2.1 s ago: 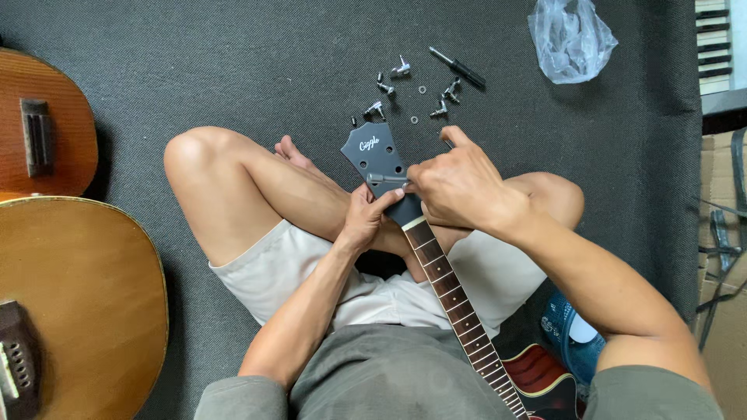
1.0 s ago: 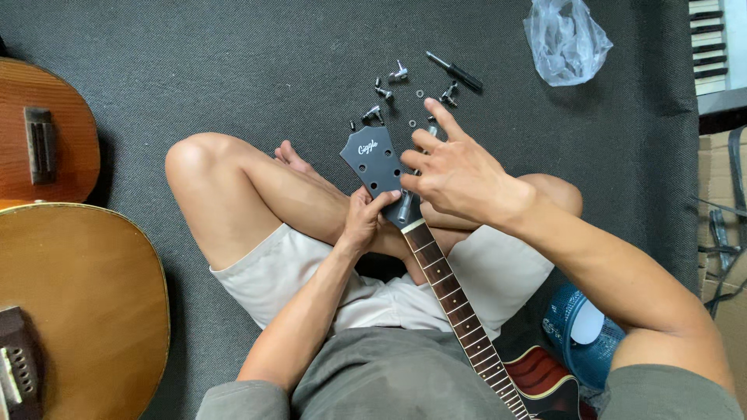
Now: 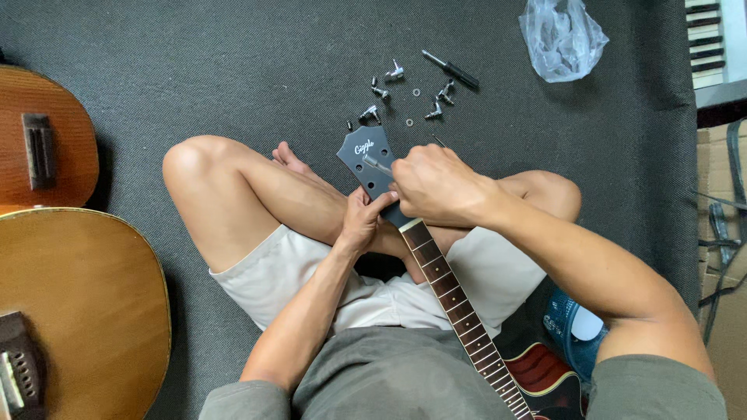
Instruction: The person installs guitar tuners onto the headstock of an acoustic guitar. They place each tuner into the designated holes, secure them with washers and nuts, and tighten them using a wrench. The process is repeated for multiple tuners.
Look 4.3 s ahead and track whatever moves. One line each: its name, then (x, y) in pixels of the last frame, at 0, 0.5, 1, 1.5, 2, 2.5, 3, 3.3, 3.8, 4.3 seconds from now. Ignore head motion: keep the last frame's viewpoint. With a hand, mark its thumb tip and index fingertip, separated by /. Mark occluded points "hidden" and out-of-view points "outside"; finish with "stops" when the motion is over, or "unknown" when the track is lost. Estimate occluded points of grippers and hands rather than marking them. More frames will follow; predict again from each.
Y-shaped metal socket wrench: (388, 171) (396, 171) (412, 182) (411, 181) (411, 182) (412, 184) (407, 185) stops
right hand: (404, 183)/(414, 192) (398, 180)/(415, 189) (412, 151)/(402, 173) (400, 191)/(415, 190) (398, 188)/(410, 190) (399, 192)/(413, 193) (415, 196)/(397, 187) (414, 191)/(398, 184) (408, 188)/(398, 178) (403, 190)/(407, 177)

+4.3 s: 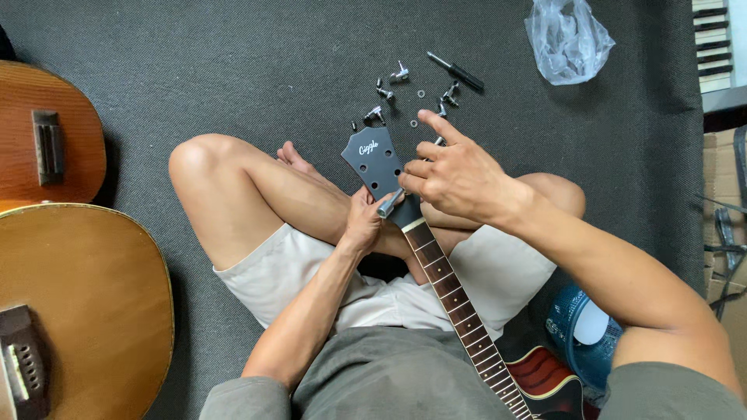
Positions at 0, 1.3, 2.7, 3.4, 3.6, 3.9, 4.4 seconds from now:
Y-shaped metal socket wrench: (409, 182) (408, 195) (412, 187) (403, 184) (401, 186) (486, 116) (529, 120)
acoustic guitar with black headstock: (455, 303) (454, 303) (454, 304) (456, 306) (456, 305) (457, 298) (462, 285)
right hand: (407, 191)/(410, 178) (426, 178)/(416, 183) (416, 180)/(413, 186) (406, 181)/(414, 179) (411, 184)/(413, 183) (485, 122)/(479, 119) (527, 126)/(521, 118)

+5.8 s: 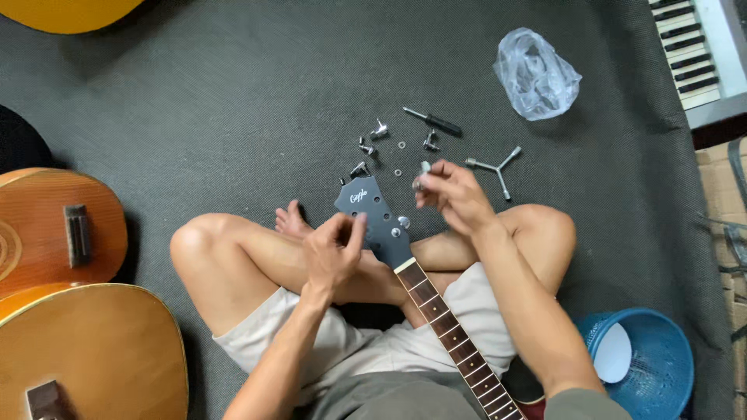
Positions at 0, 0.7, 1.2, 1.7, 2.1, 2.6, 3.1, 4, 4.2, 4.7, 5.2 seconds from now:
chrome guitar tuner: (421, 176) (400, 240) (394, 250) (379, 252) (376, 260) (375, 267) (375, 264) (375, 269) stops
left hand: (362, 216)/(358, 235) (392, 250)/(396, 240) (403, 270)/(387, 264) (371, 249)/(366, 243) (385, 266)/(379, 249) (377, 262)/(377, 262) (383, 263)/(379, 257) (380, 265)/(377, 262) stops
right hand: (421, 177)/(423, 176) (402, 241)/(404, 237) (399, 243)/(393, 241) (386, 265)/(387, 241) (392, 256)/(387, 253) (396, 262)/(394, 260) (390, 260)/(385, 259) (393, 269)/(387, 263) (393, 270)/(388, 266) (390, 275)/(389, 261) (393, 272)/(386, 266)

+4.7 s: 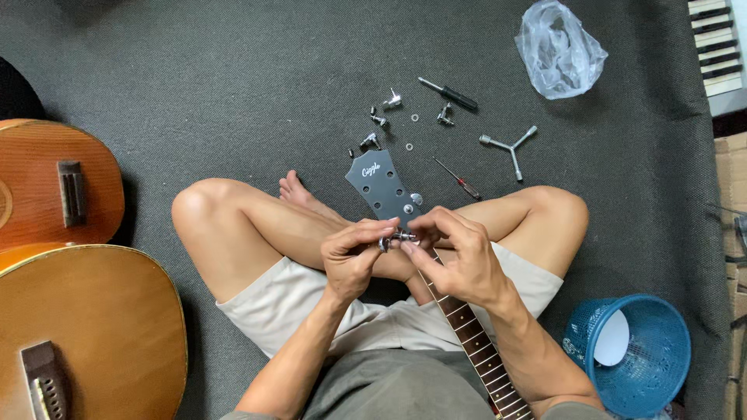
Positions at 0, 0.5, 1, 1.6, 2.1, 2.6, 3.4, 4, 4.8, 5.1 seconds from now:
chrome guitar tuner: (390, 239) (390, 241) (389, 241) (388, 241) (388, 241) (387, 241) (384, 236) (378, 242) (371, 227) (372, 225)
metal tuner bushing nut: (412, 237) (406, 238) (409, 240) (404, 238) (404, 238) (402, 238) (409, 243) (407, 248) (434, 236) (433, 232)
left hand: (394, 238)/(391, 233) (396, 239)/(393, 235) (395, 240)/(392, 235) (395, 238)/(390, 234) (394, 238)/(389, 232) (393, 238)/(389, 232) (394, 236)/(385, 224) (382, 246)/(378, 231) (373, 227)/(370, 217) (381, 223)/(379, 215)
right hand: (407, 245)/(407, 231) (410, 243)/(403, 236) (404, 246)/(399, 234) (408, 240)/(403, 234) (408, 241)/(402, 238) (406, 243)/(399, 236) (405, 248)/(404, 229) (402, 257)/(403, 245) (426, 243)/(432, 227) (424, 238)/(431, 223)

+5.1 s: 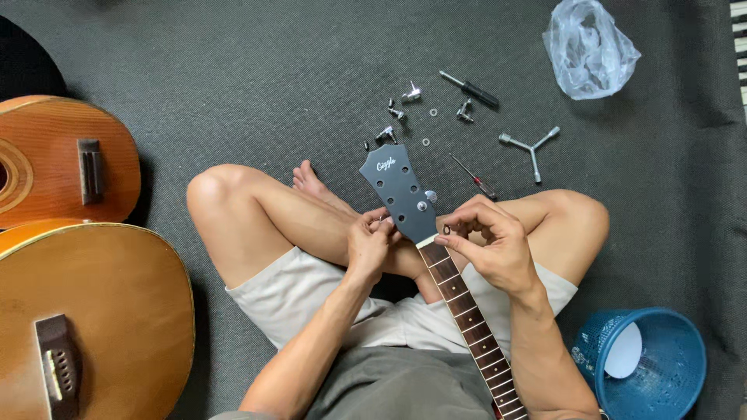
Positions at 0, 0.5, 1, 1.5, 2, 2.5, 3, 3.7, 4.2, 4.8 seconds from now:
metal tuner bushing nut: (446, 230) (438, 222) (407, 221) (403, 219) hidden hidden hidden hidden (407, 216) (393, 219)
small metal washer: hidden hidden (406, 223) (400, 219) (391, 203) (391, 203) (391, 204) (398, 219) (401, 218) hidden
acoustic guitar with black headstock: (467, 315) (465, 316) (446, 324) (438, 330) (438, 330) (437, 329) (438, 329) (440, 327) (441, 328) (447, 326)
right hand: (437, 236)/(444, 220) (432, 228)/(435, 214) (403, 231)/(409, 217) (401, 227)/(404, 216) (407, 207)/(402, 204) (397, 209)/(399, 203) (394, 208)/(403, 209) (403, 223)/(409, 225) (407, 216)/(402, 218) (400, 216)/(386, 216)

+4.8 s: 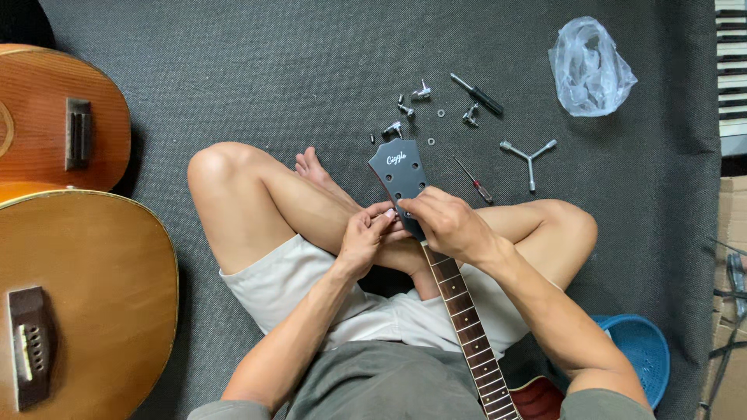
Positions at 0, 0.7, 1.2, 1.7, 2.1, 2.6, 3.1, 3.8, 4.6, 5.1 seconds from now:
Y-shaped metal socket wrench: (530, 159) (530, 159) (530, 159) (533, 157) (525, 147) (501, 162) (499, 170) (411, 214) (409, 218) (403, 207)
left hand: (392, 213)/(399, 203) (393, 214)/(400, 203) (391, 213)/(398, 203) (398, 213)/(400, 203) (405, 213)/(403, 204) (405, 214)/(402, 205) (403, 215)/(401, 204) (399, 221)/(399, 206) (400, 222)/(396, 206) (407, 220)/(403, 206)
right hand: (414, 208)/(401, 207) (411, 214)/(415, 215) (403, 214)/(415, 209) (528, 151)/(530, 158) (521, 139)/(517, 143) (515, 142)/(487, 153) (498, 174)/(476, 160) (420, 208)/(420, 213) (418, 220)/(424, 222) (411, 213)/(412, 208)

